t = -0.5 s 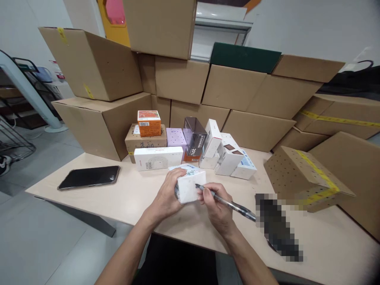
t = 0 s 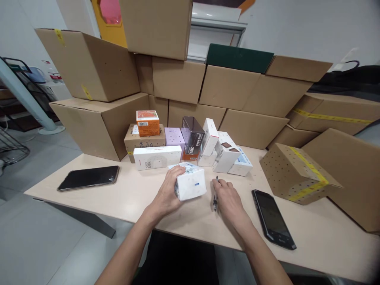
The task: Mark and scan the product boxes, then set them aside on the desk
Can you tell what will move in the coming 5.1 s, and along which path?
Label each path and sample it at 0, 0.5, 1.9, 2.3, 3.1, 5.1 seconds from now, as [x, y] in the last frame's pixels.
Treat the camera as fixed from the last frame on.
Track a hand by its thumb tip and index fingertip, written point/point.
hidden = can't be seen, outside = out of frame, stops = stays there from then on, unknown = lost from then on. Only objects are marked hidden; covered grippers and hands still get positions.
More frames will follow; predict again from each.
white and blue tissue pack: [189, 180] [190, 176] [175, 164] [172, 161] hidden [193, 174]
black rugged handheld scanner: [273, 219] [270, 214] [191, 169] [190, 170] [185, 172] [233, 201]
left hand: [191, 194]/[186, 170] [192, 191]/[181, 163] [182, 183]/[178, 163] [181, 182]/[179, 162] [173, 181]/[173, 162] [185, 183]/[184, 164]
right hand: [223, 192]/[213, 183] [256, 211]/[282, 205] [188, 182]/[208, 165] [187, 182]/[207, 164] [179, 184]/[200, 166] [220, 203]/[235, 180]

